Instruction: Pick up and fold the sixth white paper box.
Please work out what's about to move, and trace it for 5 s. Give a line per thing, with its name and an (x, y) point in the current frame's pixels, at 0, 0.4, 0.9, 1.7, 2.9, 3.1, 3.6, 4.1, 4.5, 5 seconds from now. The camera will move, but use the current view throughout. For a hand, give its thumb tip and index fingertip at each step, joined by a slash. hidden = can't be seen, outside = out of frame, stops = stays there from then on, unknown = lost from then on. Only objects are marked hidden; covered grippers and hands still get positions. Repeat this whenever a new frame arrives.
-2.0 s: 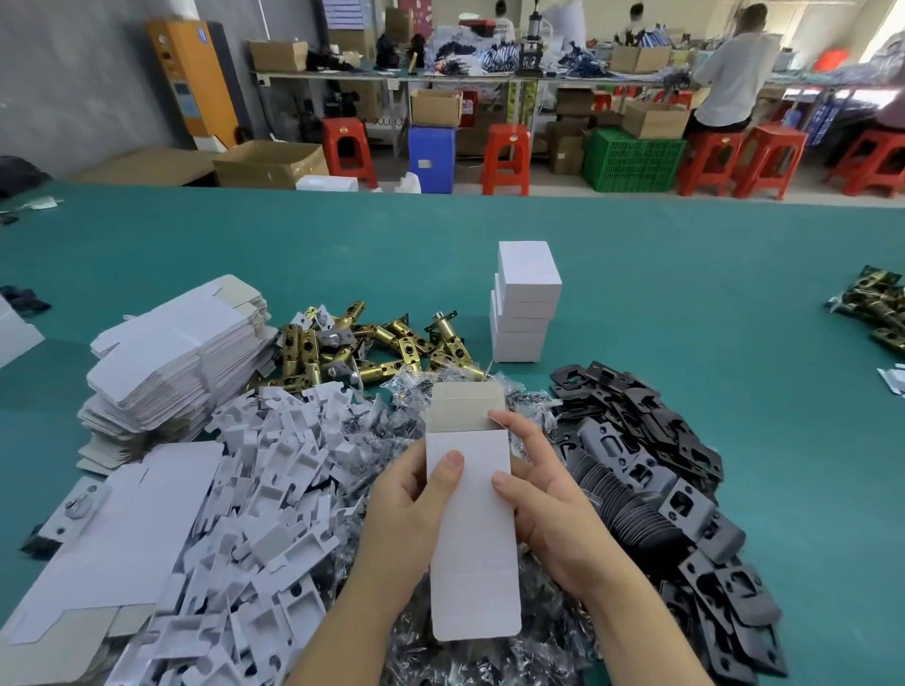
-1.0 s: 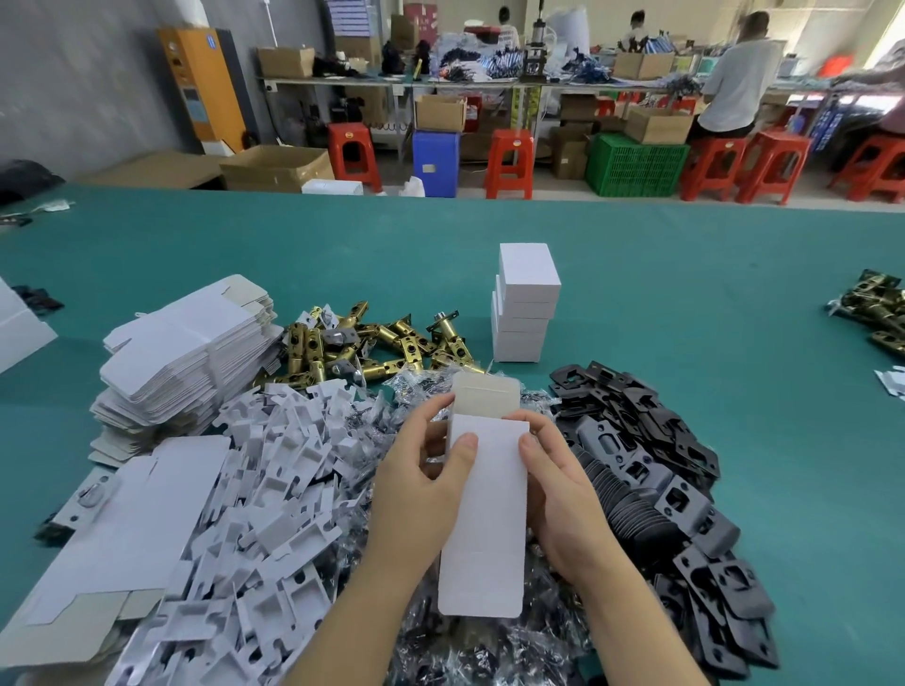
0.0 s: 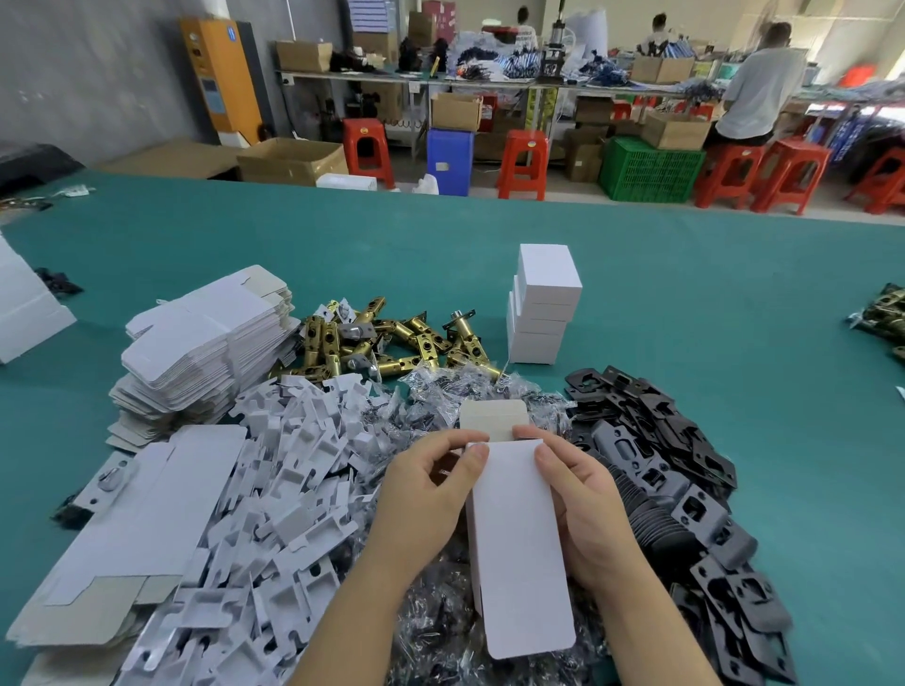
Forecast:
white paper box: (516, 530) (515, 535) (512, 536) (508, 538) (499, 542) (499, 543) (492, 550) (498, 551) stops
left hand: (479, 445)/(486, 439) (477, 446)/(485, 437) (476, 446)/(486, 442) (477, 451)/(469, 413) (491, 468)/(484, 443) (485, 466)/(488, 439) (461, 424)/(489, 446) (478, 454)/(491, 447) (479, 454)/(495, 445) (482, 443)/(484, 434)
right hand: (534, 449)/(511, 435) (531, 452)/(511, 434) (525, 450)/(512, 446) (524, 456)/(519, 424) (517, 459)/(504, 441) (515, 457)/(510, 443) (508, 462)/(501, 446) (512, 462)/(502, 445) (508, 461)/(501, 448) (518, 441)/(496, 438)

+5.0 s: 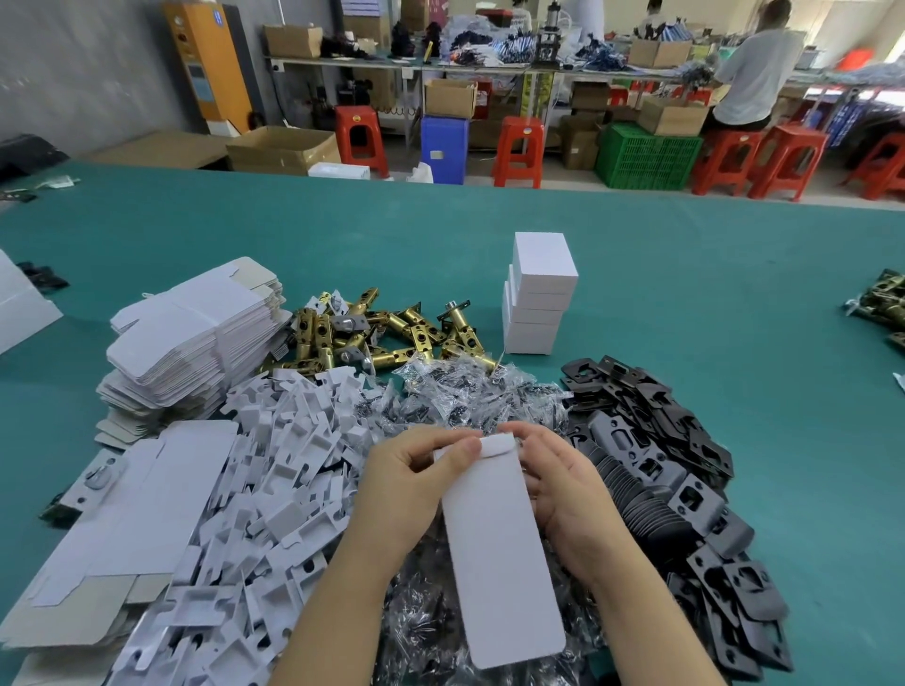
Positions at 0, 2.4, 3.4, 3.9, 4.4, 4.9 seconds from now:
white paper box: (498, 545) (523, 493) (535, 482) (545, 480) (551, 456) (513, 404)
left hand: (476, 436)/(479, 427) (438, 420)/(453, 404) (484, 440)/(475, 382) (506, 460)/(483, 382) (485, 478)/(489, 416) (493, 446)/(484, 416)

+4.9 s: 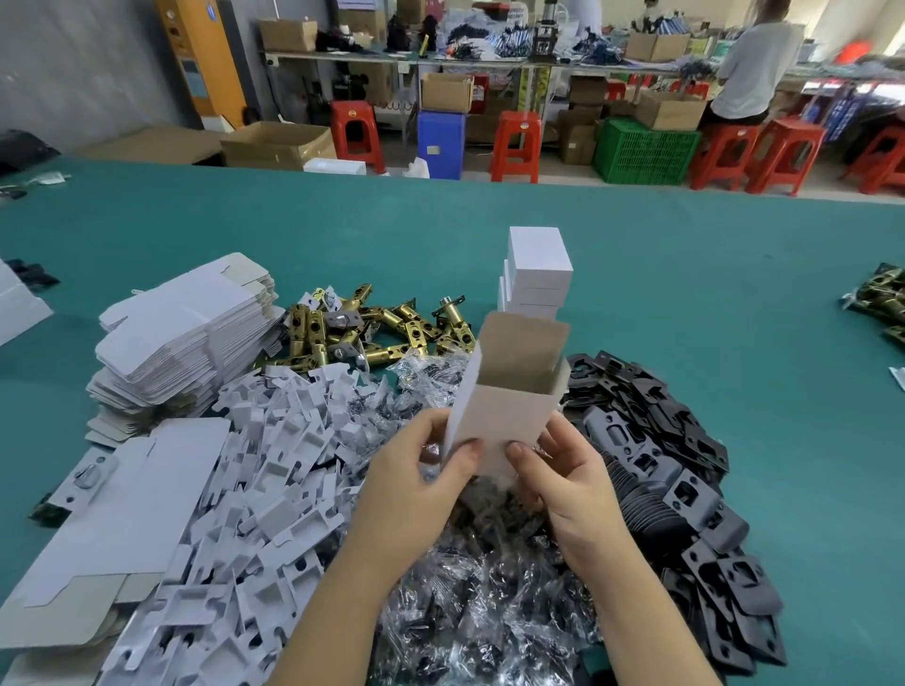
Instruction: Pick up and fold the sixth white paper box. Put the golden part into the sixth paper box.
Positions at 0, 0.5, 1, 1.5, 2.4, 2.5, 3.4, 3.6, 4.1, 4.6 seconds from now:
white paper box: (506, 400) (503, 403) (531, 388) (528, 390) (518, 394) (516, 395) (481, 414) (484, 413) (487, 412) (476, 419)
golden latch: (416, 337) (416, 337) (416, 337) (416, 337) hidden hidden (479, 325) (492, 334) (479, 354) hidden
left hand: (485, 442)/(476, 412) (460, 434)/(457, 393) (436, 428)/(445, 408) (431, 428)/(449, 411) (429, 333)/(416, 326) (438, 328)/(428, 329) (465, 299)/(464, 281) (490, 319)/(489, 300) (504, 359)/(493, 350) (463, 350)/(464, 361)
right hand: (509, 440)/(511, 398) (510, 438)/(509, 397) (535, 424)/(541, 396) (525, 423)/(539, 403) (523, 423)/(530, 399) (520, 424)/(529, 398) (492, 440)/(503, 392) (496, 439)/(501, 394) (498, 436)/(504, 392) (488, 443)/(495, 398)

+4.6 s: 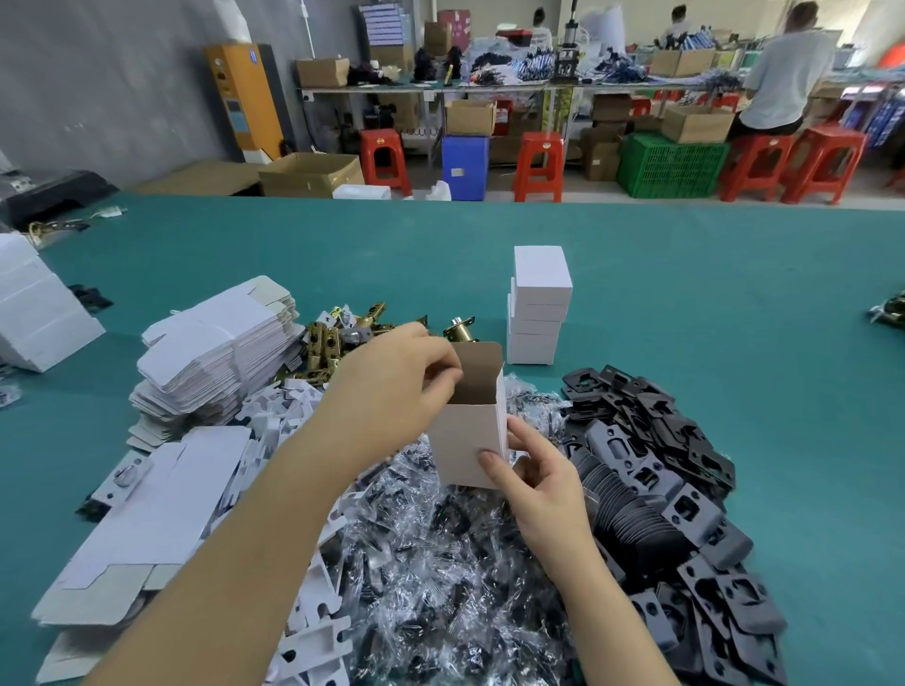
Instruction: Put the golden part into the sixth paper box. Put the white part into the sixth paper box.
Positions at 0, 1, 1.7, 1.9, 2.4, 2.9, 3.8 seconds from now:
white plastic part: hidden hidden (357, 406) (376, 406) (398, 378) (424, 346) hidden
left hand: (455, 362)/(457, 373) (351, 418)/(360, 419) (357, 391)/(362, 396) (369, 383)/(390, 385) (393, 422)/(403, 426) (396, 333)/(410, 328) (491, 360)/(501, 372)

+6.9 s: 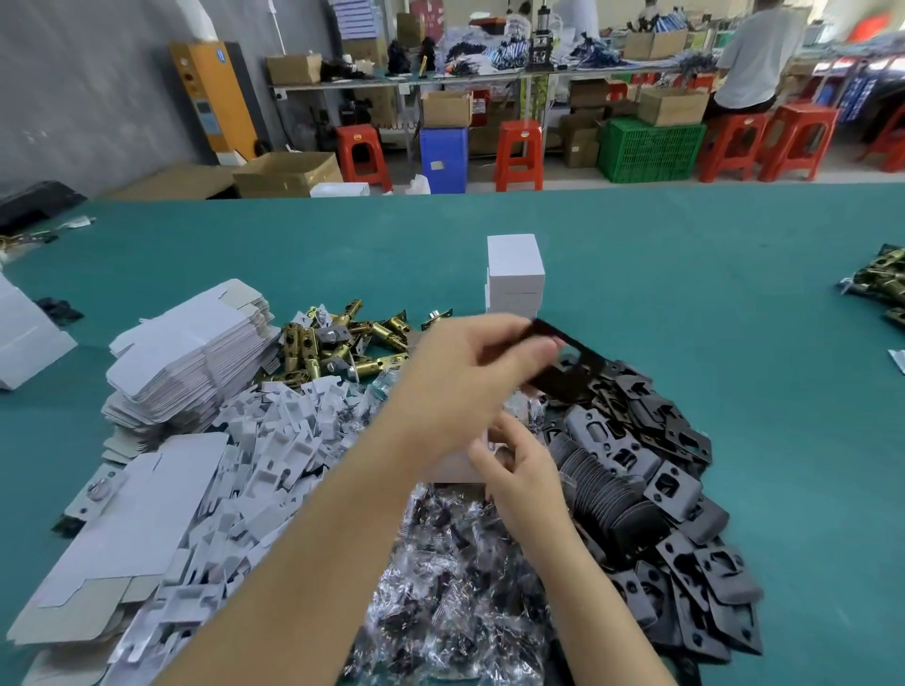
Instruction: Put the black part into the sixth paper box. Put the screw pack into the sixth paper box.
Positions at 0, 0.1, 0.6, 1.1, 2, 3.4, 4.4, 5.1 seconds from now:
white paper box: (452, 461) (453, 432) (446, 418) (453, 421) (492, 392) (478, 397) (470, 413) (458, 413)
black strike plate: (561, 362) (500, 351) (431, 368) (463, 384) hidden hidden hidden hidden
left hand: (548, 349)/(563, 356) (472, 324)/(499, 334) (421, 346)/(429, 345) (452, 370)/(466, 378) (381, 357)/(396, 361) (399, 347)/(407, 340) (458, 360)/(488, 359) (420, 398)/(429, 352)
right hand: (460, 436)/(468, 407) (460, 435)/(469, 403) (461, 438)/(468, 400) (463, 438)/(471, 401) (496, 421)/(509, 394) (485, 426)/(499, 392) (474, 432)/(484, 395) (460, 444)/(507, 373)

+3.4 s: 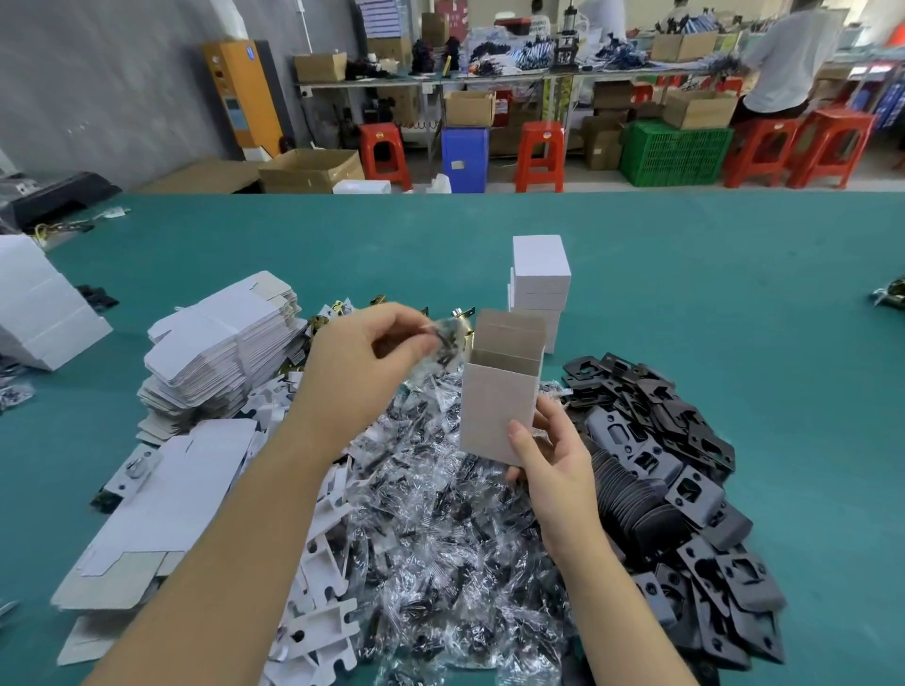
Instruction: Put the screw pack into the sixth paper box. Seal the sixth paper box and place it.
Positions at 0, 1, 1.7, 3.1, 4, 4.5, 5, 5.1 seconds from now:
white paper box: (502, 395) (495, 409) (483, 409) (489, 427) (485, 430) (485, 439) stops
left hand: (429, 342)/(438, 335) (486, 356)/(514, 357) (446, 393)/(455, 348) (441, 370)/(469, 360) (461, 388)/(483, 363) (471, 376)/(490, 387) (483, 419)/(497, 381) (487, 423)/(497, 380)
right hand: (508, 423)/(522, 390) (499, 428)/(510, 392) (484, 439)/(534, 370) (508, 445)/(513, 405) (504, 444)/(509, 399) (507, 439)/(519, 396) (508, 447)/(512, 391) (507, 446)/(514, 390)

